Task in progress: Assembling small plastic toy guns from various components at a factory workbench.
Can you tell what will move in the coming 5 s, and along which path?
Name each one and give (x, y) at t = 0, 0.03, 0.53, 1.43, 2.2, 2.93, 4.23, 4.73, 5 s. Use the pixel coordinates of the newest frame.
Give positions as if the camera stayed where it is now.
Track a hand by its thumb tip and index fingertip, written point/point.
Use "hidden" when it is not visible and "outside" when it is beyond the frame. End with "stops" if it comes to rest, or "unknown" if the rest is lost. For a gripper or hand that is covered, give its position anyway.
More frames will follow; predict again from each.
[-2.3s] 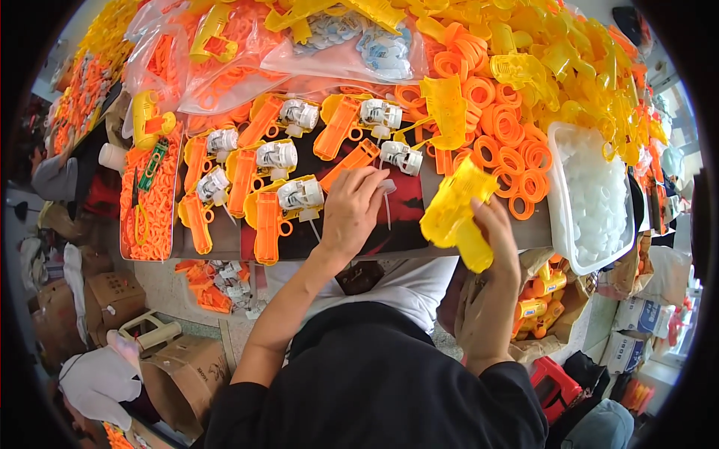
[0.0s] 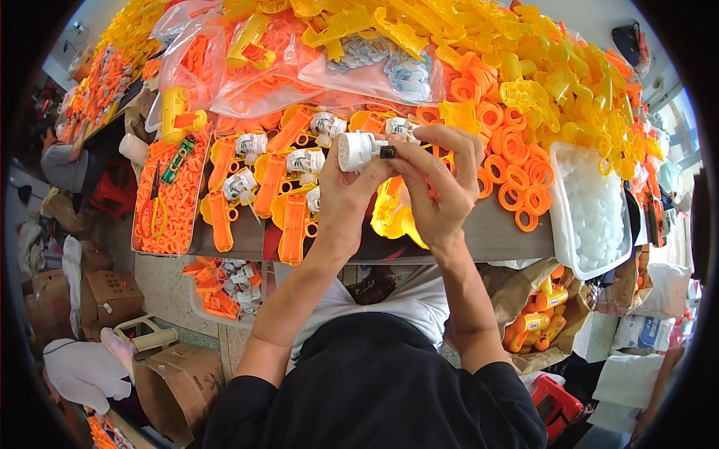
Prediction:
yellow toy gun shell half: (393, 213) (393, 213) (393, 213) (393, 213) (408, 197) (406, 199) (402, 184) (409, 185) (410, 184)
white motor mechanism with tube: (362, 152) (362, 152) (381, 150) (515, 209) (439, 209) stops
orange battery grip piece: hidden hidden hidden (473, 212) hidden hidden (480, 207) (475, 172) (463, 167)
left hand: (386, 158)/(375, 138) (387, 158)/(376, 138) (390, 158)/(396, 140) (382, 203)/(365, 189) (401, 181)/(398, 178) (397, 184)/(398, 177) (406, 217)/(415, 201) (411, 214)/(411, 199) (413, 217)/(415, 199)
right hand: (399, 158)/(403, 137) (398, 157)/(402, 136) (446, 114)/(426, 113) (566, 181)/(557, 182) (421, 202)/(421, 205) (423, 201)/(427, 204) (486, 221)/(495, 203) (480, 179)/(487, 164) (462, 170)/(472, 153)

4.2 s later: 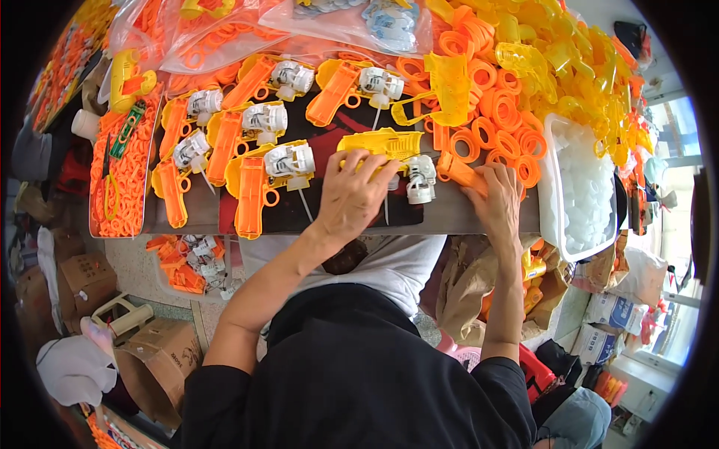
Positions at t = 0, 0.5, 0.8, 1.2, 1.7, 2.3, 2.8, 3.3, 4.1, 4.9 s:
yellow toy gun shell half: (380, 146) (386, 147) (387, 145) (375, 142) (379, 155) (381, 156) (381, 156) (381, 157) (386, 160) (389, 162)
white motor mechanism with tube: (420, 178) (420, 178) (420, 178) (420, 178) (420, 175) (427, 179) (428, 173) (416, 168) (433, 175) (431, 164)
orange battery grip piece: (463, 173) (466, 137) (454, 130) (366, 177) (354, 173) (357, 172) (357, 172) (356, 160) (357, 163) (360, 165)
left hand: (383, 182)/(393, 164) (389, 178)/(388, 161) (390, 182)/(394, 161) (383, 198)/(375, 151) (354, 201)/(363, 174) (363, 193)/(365, 169) (360, 192)/(363, 168) (362, 182)/(366, 157) (357, 189)/(365, 164) (365, 187)/(366, 160)
right hand: (472, 190)/(482, 171) (470, 145)/(479, 129) (451, 133)/(463, 116) (411, 184)/(440, 146) (432, 182)/(418, 164) (421, 195)/(419, 158) (423, 181)/(421, 154) (395, 171)/(390, 146) (417, 182)/(416, 147) (436, 157)/(425, 158)

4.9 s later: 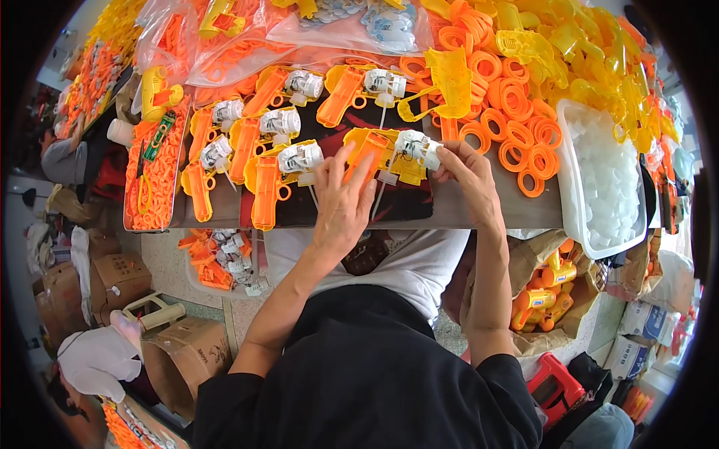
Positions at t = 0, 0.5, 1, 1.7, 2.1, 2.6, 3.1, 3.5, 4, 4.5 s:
yellow toy gun shell half: (389, 155) (406, 171) (408, 159) (406, 149) (402, 150) (405, 146) (399, 164) (390, 160) (384, 154) (385, 156)
white motor mechanism with tube: (418, 148) (414, 148) (389, 153) (395, 132) (405, 131) (409, 129) (412, 144) (407, 157) stops
orange battery grip piece: (365, 161) (369, 160) (372, 160) (351, 178) (352, 178) (344, 183) (354, 184) (365, 167) stops
left hand: (371, 182)/(371, 156) (397, 159)/(418, 132) (386, 166)/(398, 129) (385, 150)/(400, 113) (389, 150)/(405, 116) (392, 145)/(415, 102) (393, 147)/(408, 108) (368, 167)/(378, 160) (374, 199)/(382, 175) (382, 198)/(387, 179)
right hand: (440, 149)/(433, 152) (426, 159)/(427, 150) (402, 192)/(400, 165) (400, 175)/(422, 110) (400, 166)/(422, 105) (392, 162)/(421, 104) (405, 179)/(425, 119) (409, 189)/(418, 145) (405, 158)/(416, 132) (407, 159)/(412, 138)

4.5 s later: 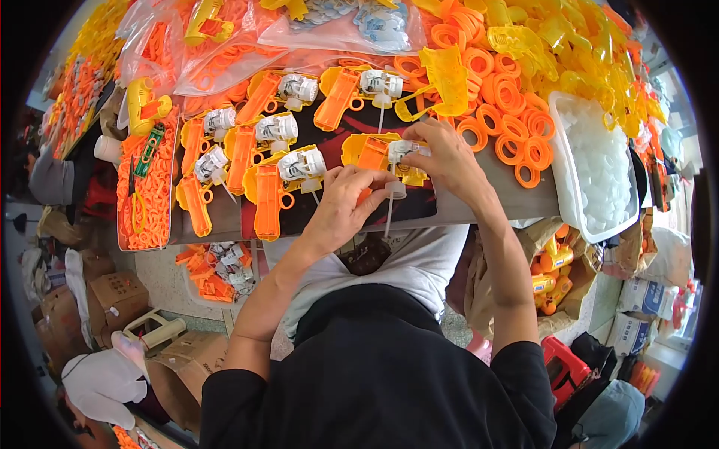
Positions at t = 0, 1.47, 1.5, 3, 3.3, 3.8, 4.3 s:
yellow toy gun shell half with open handle frame: (444, 82) (444, 82) (444, 82) (444, 82) (404, 42) (415, 50) (415, 50)
small orange ring trigger: hidden hidden hidden hidden (436, 120) (457, 164) (449, 177)
left hand: (386, 199)/(390, 180) (389, 192)/(401, 169) (388, 192)/(399, 169) (379, 205)/(392, 173) (379, 206)/(393, 175) (367, 182)/(374, 155) (376, 171)/(382, 141)
right hand: (408, 159)/(411, 138) (406, 160)/(410, 140) (405, 160)/(409, 139) (458, 139)/(455, 132) (434, 117)/(436, 107) (466, 163)/(463, 171) (453, 191)/(455, 180)

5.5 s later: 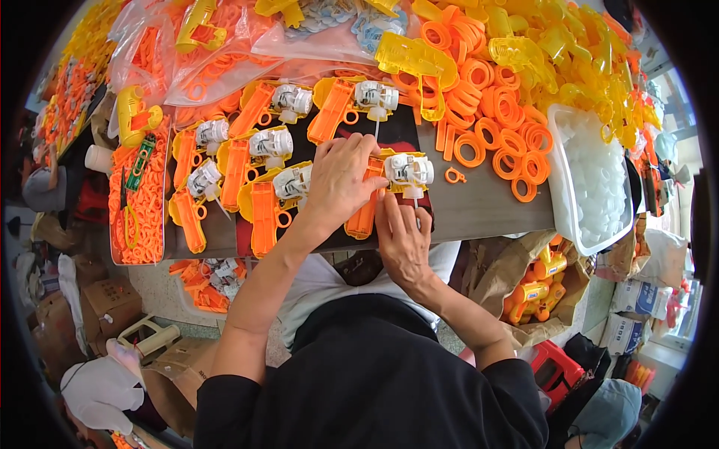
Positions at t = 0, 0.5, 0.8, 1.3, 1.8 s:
yellow toy gun shell half: (385, 166) (361, 156) (372, 163) (376, 168) (372, 169)
white motor mechanism with tube: (408, 169) (389, 161) (407, 169) (411, 168) (404, 169)
orange battery grip piece: (365, 204) (366, 183) (368, 186) (370, 191) (362, 195)
left hand: (382, 179)/(375, 152) (384, 193)/(387, 182) (391, 200)/(395, 188) (190, 178)/(189, 169) (276, 58)/(284, 43)
right hand: (387, 225)/(381, 196) (406, 168)/(400, 148) (411, 173)/(416, 152) (410, 171)/(416, 151) (402, 178)/(410, 155)

